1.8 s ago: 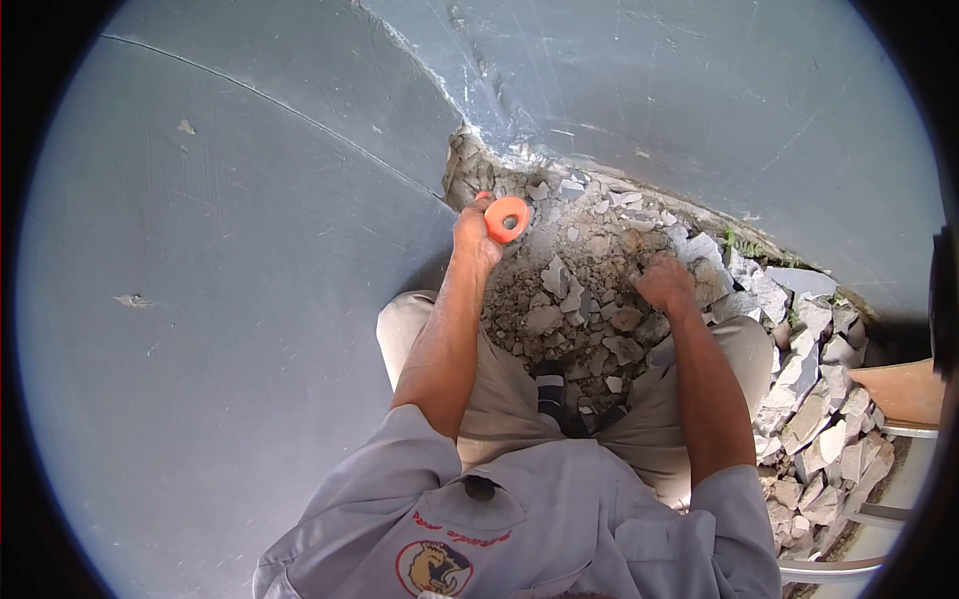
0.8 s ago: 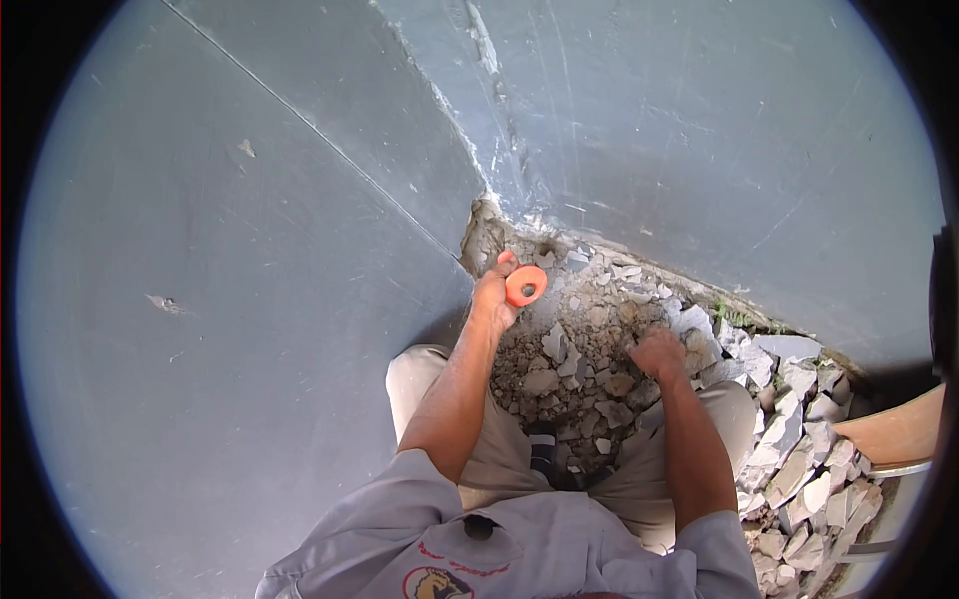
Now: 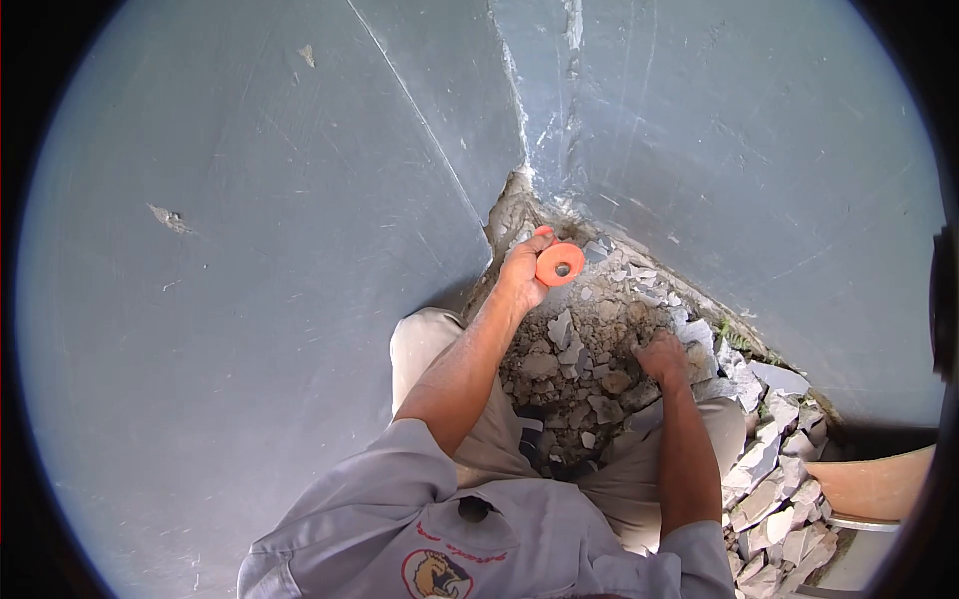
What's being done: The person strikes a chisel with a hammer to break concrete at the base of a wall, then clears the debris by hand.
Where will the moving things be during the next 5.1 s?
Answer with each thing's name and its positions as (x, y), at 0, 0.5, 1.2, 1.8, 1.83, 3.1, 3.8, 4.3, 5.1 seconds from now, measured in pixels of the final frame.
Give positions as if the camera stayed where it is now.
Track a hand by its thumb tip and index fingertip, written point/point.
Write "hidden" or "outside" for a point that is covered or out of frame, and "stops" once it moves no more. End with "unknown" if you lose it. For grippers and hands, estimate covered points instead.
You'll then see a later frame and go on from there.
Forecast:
steel chisel with orange hand guard: (556, 259) (559, 262) (567, 275) (568, 280) stops
left hand: (546, 236)/(547, 231) (558, 238)/(554, 236) (576, 255)/(575, 255) (575, 261)/(573, 260) stops

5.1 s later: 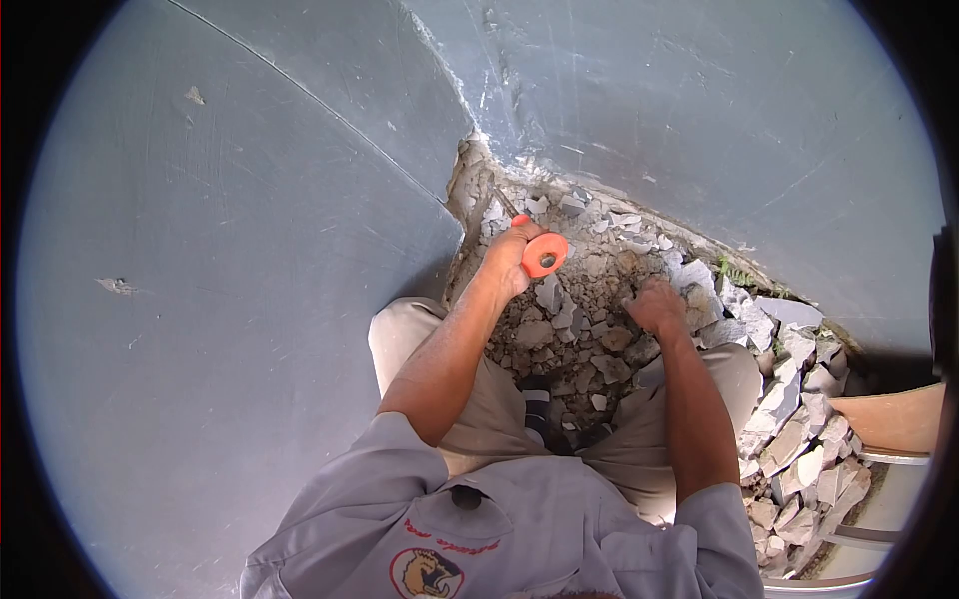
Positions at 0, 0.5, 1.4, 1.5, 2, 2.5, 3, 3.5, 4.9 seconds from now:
left hand: (540, 224)/(542, 225) (541, 227)/(535, 223) (541, 227)/(529, 218) (541, 227)/(529, 219) (539, 225)/(540, 224) (542, 228)/(532, 223) (541, 226)/(534, 223) (540, 224)/(536, 222) (535, 225)/(524, 219)

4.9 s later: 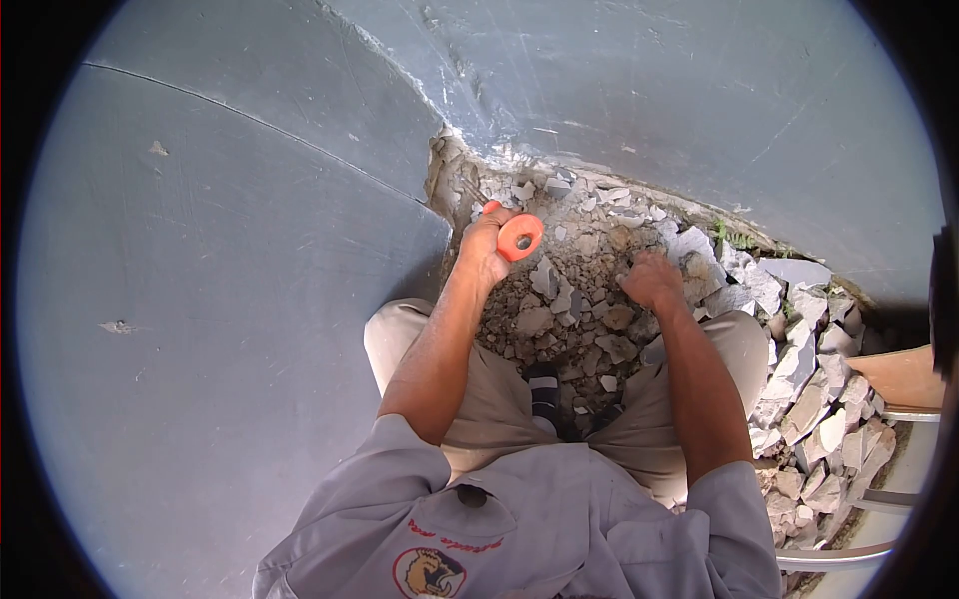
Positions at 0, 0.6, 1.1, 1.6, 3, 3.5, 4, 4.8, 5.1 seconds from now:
steel chisel with orange hand guard: (512, 229) (511, 228) (502, 218) (485, 214) (457, 209) (487, 213) (494, 155) (483, 153) (483, 157)
hammer with black-wrapped handle: (635, 249) (636, 250) (638, 256) (649, 268) (498, 261) (537, 245) (617, 215) (535, 166) (532, 168)
left hand: (514, 212)/(502, 208) (509, 206)/(502, 207) (498, 202)/(487, 196) (473, 198)/(472, 191) (451, 192)/(458, 192) (484, 192)/(487, 188) (468, 141)/(473, 138) (455, 139)/(468, 135) (468, 142)/(478, 138)
right hand: (631, 271)/(642, 264) (626, 272)/(641, 265) (638, 287)/(643, 275) (652, 295)/(655, 282) (495, 277)/(509, 255) (525, 267)/(539, 253) (555, 200)/(561, 193) (513, 195)/(521, 190) (532, 203)/(543, 200)

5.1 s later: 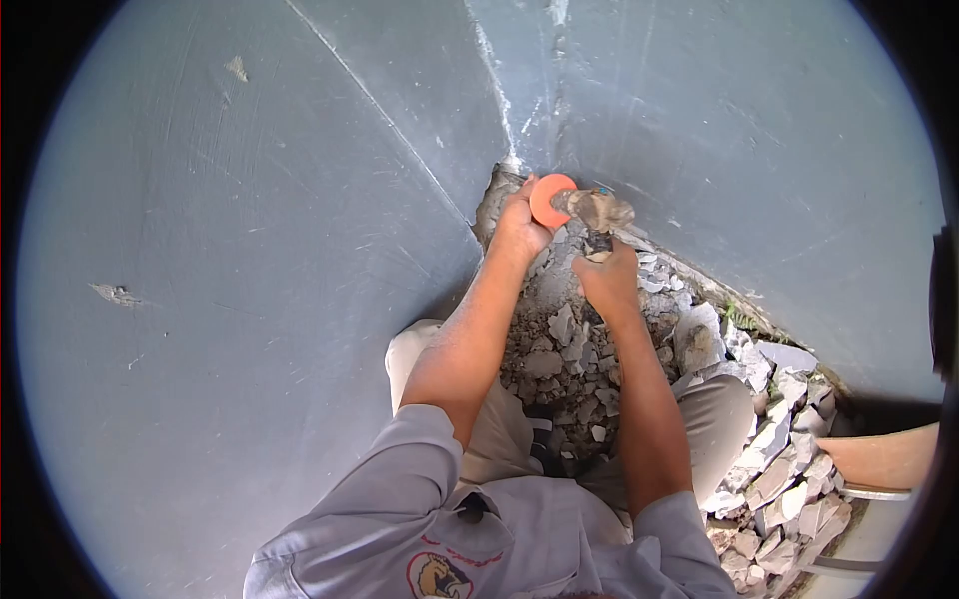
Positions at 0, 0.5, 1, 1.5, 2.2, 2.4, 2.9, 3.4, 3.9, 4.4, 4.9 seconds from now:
steel chisel with orange hand guard: (547, 198) (578, 251) (555, 221) (550, 201) (548, 194) (543, 196) (541, 197) (543, 220) (548, 243) (552, 256) (527, 249)
hammer with black-wrapped handle: (599, 225) (640, 256) (678, 260) (633, 235) (687, 262) (608, 227) (611, 213) (609, 237) (667, 235) (660, 235) (569, 286)
left hand: (535, 178)/(547, 177) (563, 233)/(567, 231) (538, 197)/(541, 199) (525, 184)/(536, 184) (521, 177)/(533, 176) (519, 179)/(532, 177) (516, 178)/(531, 177) (530, 199)/(542, 197) (540, 222)/(538, 222) (542, 238)/(543, 234) (519, 232)/(521, 227)
right hand: (592, 259)/(601, 257) (617, 279)/(629, 271) (635, 267)/(647, 267) (600, 257)/(607, 258) (620, 230)/(630, 224) (585, 259)/(594, 257) (584, 241)/(597, 241) (595, 267)/(605, 262) (645, 263)/(650, 260) (635, 259)/(643, 257) (555, 317)/(562, 308)

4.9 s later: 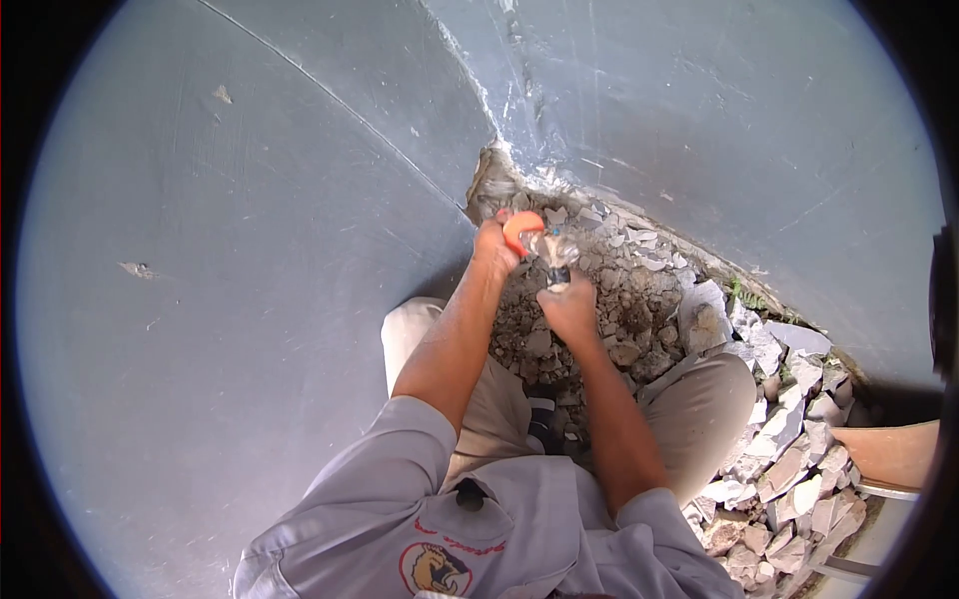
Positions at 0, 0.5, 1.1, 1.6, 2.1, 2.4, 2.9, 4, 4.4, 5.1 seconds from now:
steel chisel with orange hand guard: (518, 229) (519, 237) (530, 258) (519, 240) (516, 243) (517, 237) (536, 256) (521, 242) stops
hammer with black-wrapped handle: (557, 262) (553, 264) (607, 274) (559, 267) (554, 271) (588, 302) (594, 271) (596, 283) (564, 282) (568, 291)
left hand: (510, 213)/(512, 208) (512, 208)/(516, 205) (519, 237)/(520, 238) (508, 218)/(520, 214) (503, 218)/(512, 213) (496, 220)/(507, 216) (521, 236)/(525, 232) (503, 223)/(513, 221) (509, 226)/(518, 224) (511, 224)/(519, 222)
right hand: (543, 293)/(551, 284) (544, 294)/(554, 285) (579, 301)/(589, 296) (550, 296)/(556, 281) (547, 297)/(557, 287) (548, 297)/(556, 280) (574, 298)/(585, 291) (562, 294)/(571, 278) (548, 308)/(559, 290) (554, 299)/(565, 291)

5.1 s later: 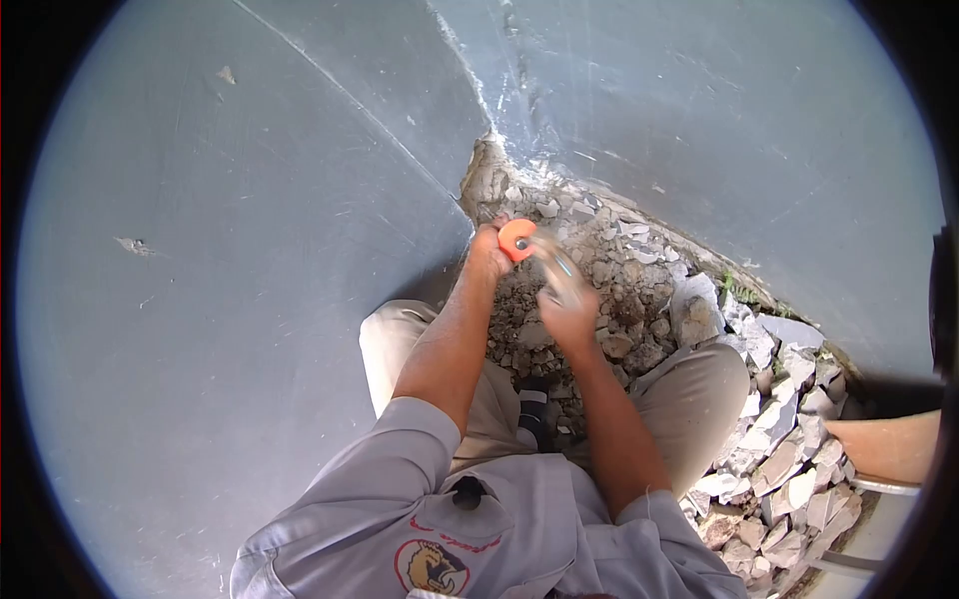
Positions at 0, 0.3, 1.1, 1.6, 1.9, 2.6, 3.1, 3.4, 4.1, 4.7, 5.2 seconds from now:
steel chisel with orange hand guard: (515, 238) (539, 243) (545, 222) (541, 223) (530, 229) (525, 228) (525, 234) (524, 233) (548, 260) (551, 243) (529, 240)
hammer with black-wrapped handle: (560, 280) (585, 266) (671, 256) (648, 265) (628, 255) (570, 251) (570, 258) (682, 274) (636, 270) (633, 266) (642, 255)
left hand: (504, 216)/(512, 214) (530, 219)/(536, 219) (527, 201)/(532, 202) (523, 200)/(525, 202) (516, 210)/(520, 207) (523, 212)/(531, 207) (528, 217)/(532, 212) (513, 216)/(518, 212) (558, 246)/(563, 243) (554, 265)/(584, 239) (528, 209)/(536, 198)
right hand: (546, 288)/(558, 280) (568, 288)/(578, 284) (617, 261)/(622, 262) (584, 267)/(595, 263) (584, 271)/(594, 266) (564, 274)/(573, 273) (562, 283)/(567, 280) (627, 252)/(631, 254) (612, 288)/(617, 282) (606, 289)/(616, 281) (607, 272)/(620, 269)

